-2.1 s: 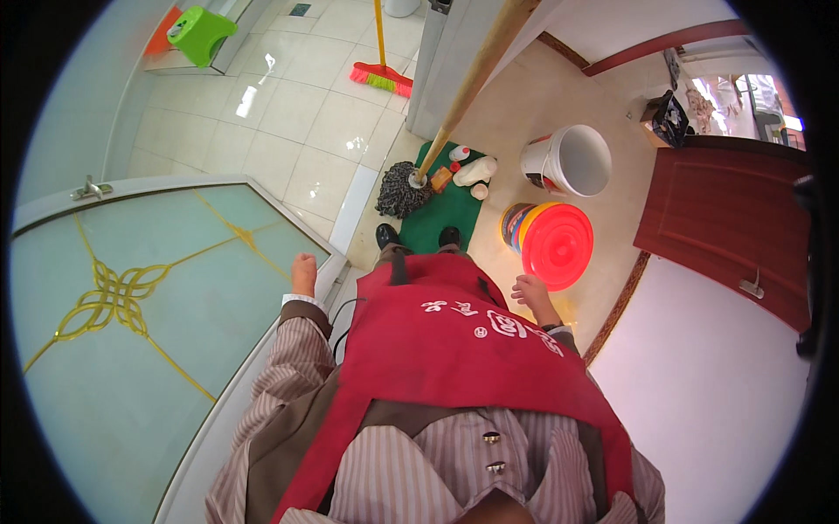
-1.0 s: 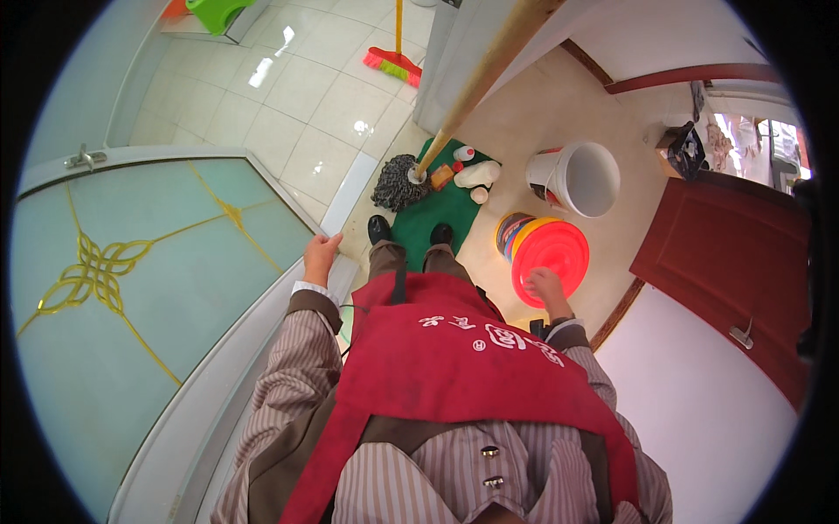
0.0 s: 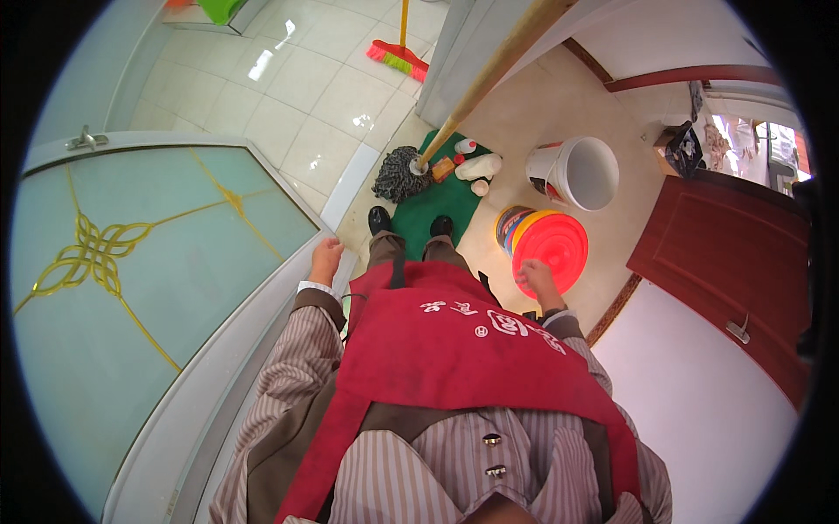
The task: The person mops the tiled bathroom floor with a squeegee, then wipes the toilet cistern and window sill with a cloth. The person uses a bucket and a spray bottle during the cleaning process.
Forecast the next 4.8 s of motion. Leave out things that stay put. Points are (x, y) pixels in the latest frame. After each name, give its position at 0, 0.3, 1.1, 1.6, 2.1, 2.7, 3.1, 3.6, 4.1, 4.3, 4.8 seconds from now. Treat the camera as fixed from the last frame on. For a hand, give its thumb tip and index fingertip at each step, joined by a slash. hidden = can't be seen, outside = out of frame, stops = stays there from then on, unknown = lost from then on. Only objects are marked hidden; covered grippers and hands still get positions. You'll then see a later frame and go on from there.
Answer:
left hand: (342, 243)/(337, 240) (339, 248)/(336, 245) (347, 250)/(344, 246) (349, 246)/(344, 243) (346, 253)/(341, 243) (353, 243)/(346, 238) (360, 242)/(355, 239) (343, 218)/(340, 218) (273, 160)/(273, 158) (266, 151)/(268, 150) (221, 90)/(224, 93)

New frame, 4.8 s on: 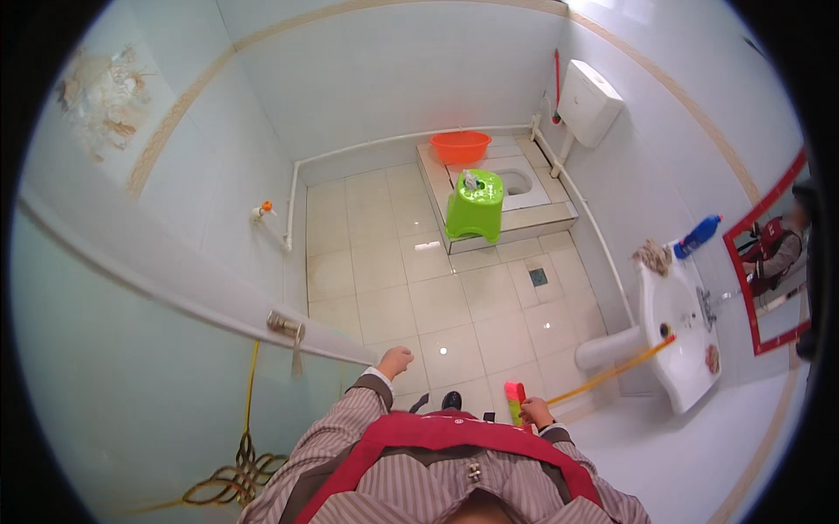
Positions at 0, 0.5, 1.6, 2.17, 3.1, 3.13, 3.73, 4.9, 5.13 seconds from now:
dark spray bottle with silver top: outside outside outside outside hidden hidden hidden (523, 104) (518, 99)
yellow and black scraper tool: hidden outside outside outside outside outside outside (512, 101) (509, 96)
left hand: (412, 359)/(411, 357) (393, 265)/(393, 270) outside outside outside outside outside (521, 110)/(517, 106) (516, 104)/(512, 101)
right hand: (523, 408)/(520, 412) (525, 335)/(527, 333) (508, 177)/(506, 179) (488, 150)/(487, 154) (486, 163)/(484, 169) (487, 164)/(484, 171) (465, 240)/(469, 245) (602, 311)/(604, 313) (654, 298)/(662, 300)

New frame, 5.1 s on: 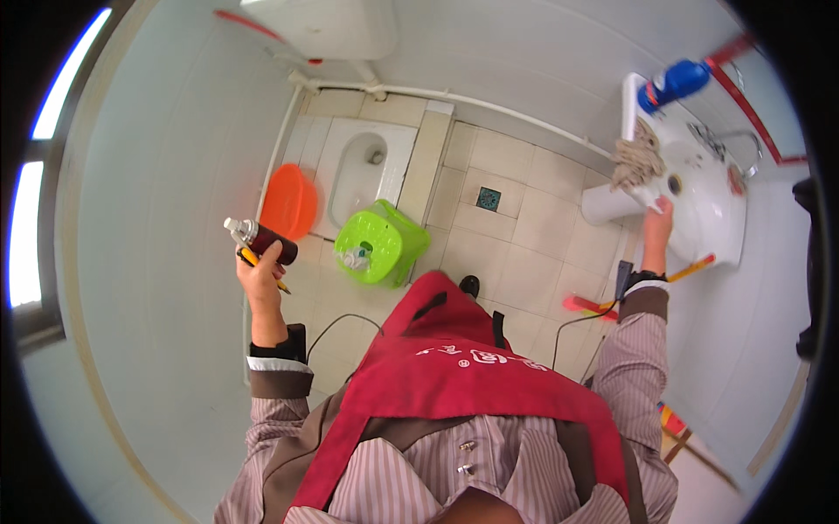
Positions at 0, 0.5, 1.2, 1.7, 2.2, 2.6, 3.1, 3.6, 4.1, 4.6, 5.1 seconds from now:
dark spray bottle with silver top: (266, 241) (234, 237) (167, 184) (167, 214) (211, 358) (183, 339) (152, 299) (249, 369) (226, 341) (252, 326) (261, 323)
yellow and black scraper tool: (257, 262) (228, 256) (155, 195) (157, 231) (213, 379) (182, 351) (148, 311) (248, 383) (222, 349) (249, 333) (257, 331)
beige cleaning cloth: (637, 157) (640, 165) outside outside hidden hidden hidden hidden (34, 263) (41, 298) (50, 327)
left hand: (276, 244)/(264, 242) (244, 237)/(233, 239) (175, 176)/(169, 189) (167, 203)/(163, 221) (209, 348)/(214, 362) (180, 332)/(186, 346) (148, 291)/(153, 305) (234, 363)/(245, 376) (212, 336)/(223, 349) (234, 321)/(248, 335) (240, 316)/(256, 332)
right hand: (653, 209)/(661, 197) (640, 159)/(657, 147) outside outside unknown

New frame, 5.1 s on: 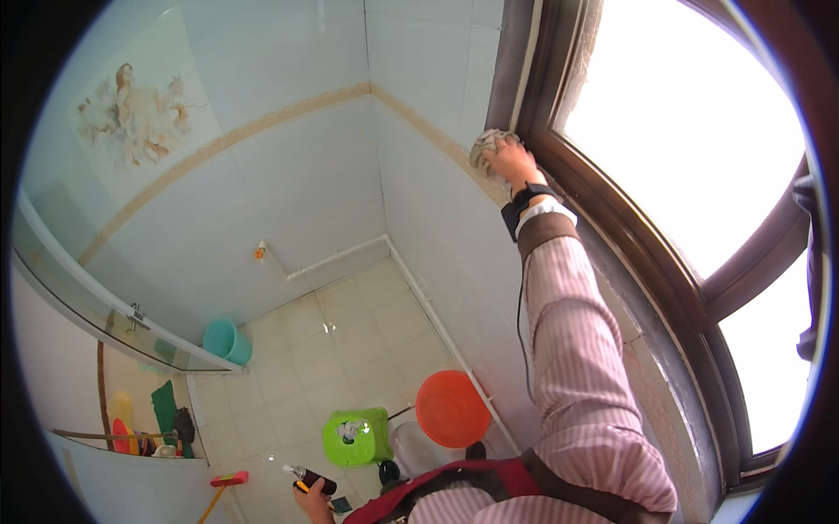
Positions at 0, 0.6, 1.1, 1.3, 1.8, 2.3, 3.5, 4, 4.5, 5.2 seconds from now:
dark spray bottle with silver top: (313, 479) (322, 483) (327, 462) (327, 466) (324, 467) (324, 470) (330, 477) (329, 472) (324, 466) (649, 410)
yellow and black scraper tool: (305, 489) (313, 490) (319, 471) (320, 474) (317, 476) (318, 480) (325, 485) (323, 481) (313, 473) (624, 436)
beige cleaning cloth: (492, 149) (522, 143) (522, 167) (519, 169) (561, 121) (526, 178) (569, 179) (569, 179) (606, 232) (554, 370)
left hand: (320, 480)/(308, 480) (326, 482)/(315, 480) (334, 464)/(319, 460) (334, 468)/(318, 464) (330, 469)/(318, 466) (333, 472)/(319, 467) (335, 476)/(324, 477) (335, 473)/(324, 472) (331, 468)/(319, 461) (633, 449)/(657, 385)
right hand: (486, 153)/(498, 140) (534, 123)/(534, 127) (518, 171)/(522, 155) (521, 167)/(522, 162) (582, 118)/(572, 110) (527, 167)/(536, 156) (572, 159)/(577, 155) (583, 158)/(582, 155) (617, 239)/(621, 229) (565, 361)/(570, 340)

